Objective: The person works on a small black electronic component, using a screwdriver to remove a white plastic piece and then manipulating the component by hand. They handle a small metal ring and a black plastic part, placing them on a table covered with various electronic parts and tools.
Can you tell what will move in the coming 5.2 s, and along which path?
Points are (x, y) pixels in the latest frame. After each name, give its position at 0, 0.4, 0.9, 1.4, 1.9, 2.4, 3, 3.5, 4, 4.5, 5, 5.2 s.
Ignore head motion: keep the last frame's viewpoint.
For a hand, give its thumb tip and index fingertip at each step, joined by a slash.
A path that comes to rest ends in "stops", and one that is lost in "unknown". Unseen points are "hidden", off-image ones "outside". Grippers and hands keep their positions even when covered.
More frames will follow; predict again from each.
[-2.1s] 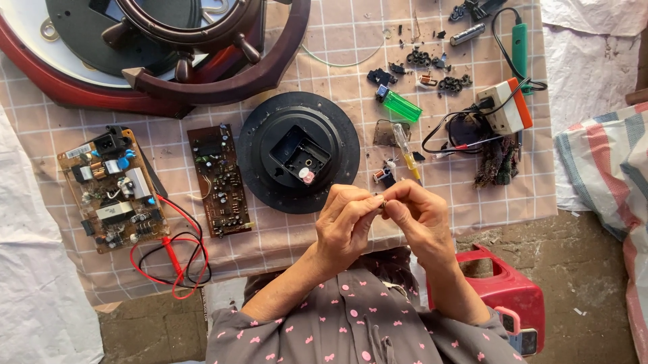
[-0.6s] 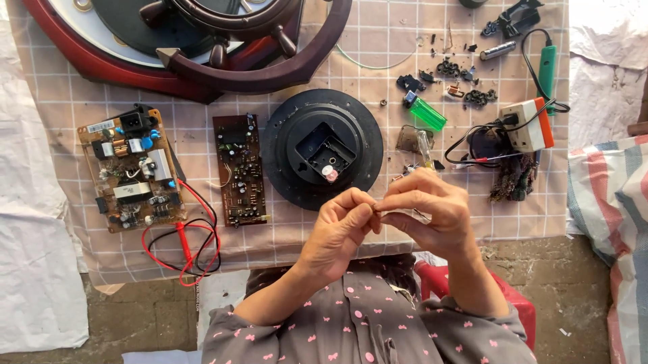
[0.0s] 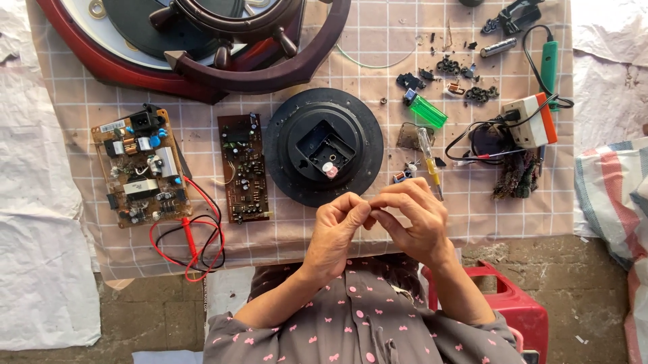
small black square clock movement housing: (330, 160) (330, 160) (333, 162) (363, 200) (369, 211) (378, 214) (384, 217) (378, 216) (360, 208) (364, 212) (375, 220) (374, 223)
white plastic gear with long shaft: hidden hidden (425, 188) (425, 188) (425, 188) (425, 188) (425, 188) (425, 188) (425, 188) (432, 191) (406, 232) (385, 230)
left hand: (366, 202)/(370, 214) (342, 174)/(310, 146) (348, 182)/(317, 155) (372, 224)/(348, 184) (374, 236)/(356, 194) (381, 239)/(363, 194) (388, 240)/(373, 197) (382, 239)/(366, 196) (370, 230)/(348, 186) (370, 235)/(352, 191) (379, 244)/(362, 199) (379, 245)/(363, 204)
right hand: (370, 208)/(370, 204) (382, 196)/(383, 192) (404, 218)/(405, 214) (374, 205)/(371, 207) (374, 212)/(374, 216) (408, 232)/(389, 230) (407, 230)/(385, 224) (427, 227)/(406, 222) (441, 194)/(446, 187) (431, 192)/(437, 187) (409, 235)/(415, 228) (391, 233)/(391, 225)

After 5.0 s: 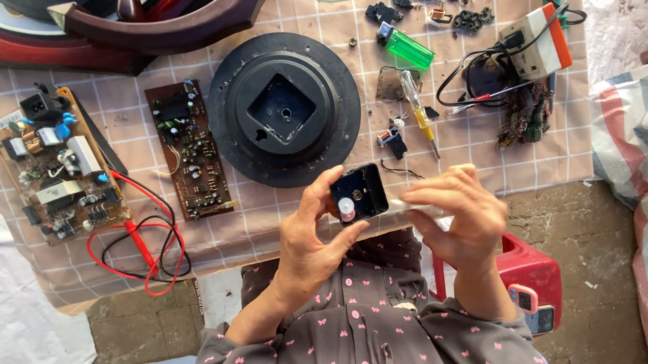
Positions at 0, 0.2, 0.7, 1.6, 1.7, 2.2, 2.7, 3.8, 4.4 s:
small black square clock movement housing: (358, 194) (355, 199) (354, 203) (356, 195) (358, 195) (355, 194) (362, 187) (385, 221) (380, 226)
white plastic gear with long shaft: (398, 204) (369, 206) (356, 206) (353, 197) (355, 198) (354, 195) (362, 188) (385, 212) hidden
left hand: (366, 224)/(336, 170) (365, 227)/(337, 176) (362, 230)/(337, 184) (367, 217)/(337, 175) (368, 218)/(339, 175) (371, 213)/(341, 174) (376, 218)/(338, 166) (377, 225)/(372, 215) (377, 231)/(369, 220)
right hand: (401, 207)/(408, 197) (378, 208)/(376, 198) (363, 204)/(358, 196) (370, 196)/(366, 187) (372, 195)/(363, 193) (357, 188)/(357, 197) (375, 195)/(372, 155) (388, 227)/(397, 205) (391, 226)/(400, 203)

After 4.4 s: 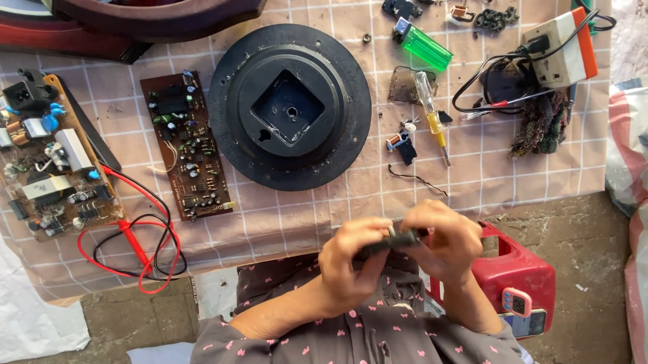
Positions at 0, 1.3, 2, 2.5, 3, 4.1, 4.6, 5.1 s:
small black square clock movement housing: (390, 243) (397, 276) (374, 297) (327, 230) (207, 144) (233, 155) (252, 163) (278, 173)
round black plastic plate: (290, 107) (290, 107) (290, 107) (290, 107) (290, 107) (309, 115) (298, 117) (294, 112)
white plastic gear with long shaft: hidden (397, 277) (374, 299) (327, 230) (208, 144) (234, 153) (252, 163) (278, 171)
left hand: (387, 248)/(379, 237) (392, 307)/(388, 234) (378, 333)/(356, 260) (328, 264)/(293, 199) (230, 184)/(158, 116) (258, 184)/(195, 123) (271, 196)/(220, 138) (299, 210)/(238, 142)
right hand: (402, 242)/(412, 218) (397, 285)/(391, 218) (445, 272)/(432, 243) (465, 235)/(460, 212) (389, 201)/(382, 164) (384, 117)/(385, 75) (373, 124)/(374, 87) (369, 147)/(371, 142)

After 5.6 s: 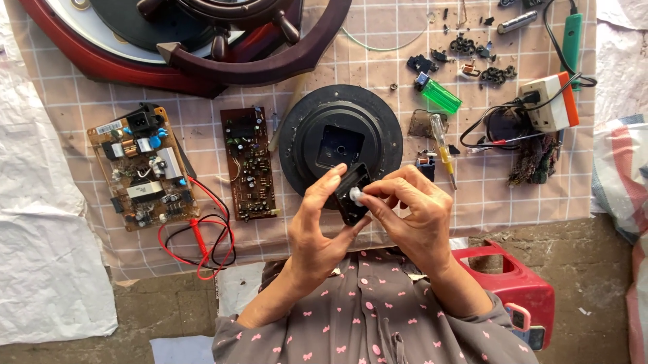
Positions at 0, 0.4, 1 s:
left hand: (375, 216)/(339, 177) (377, 213)/(348, 182) (377, 210)/(357, 187)

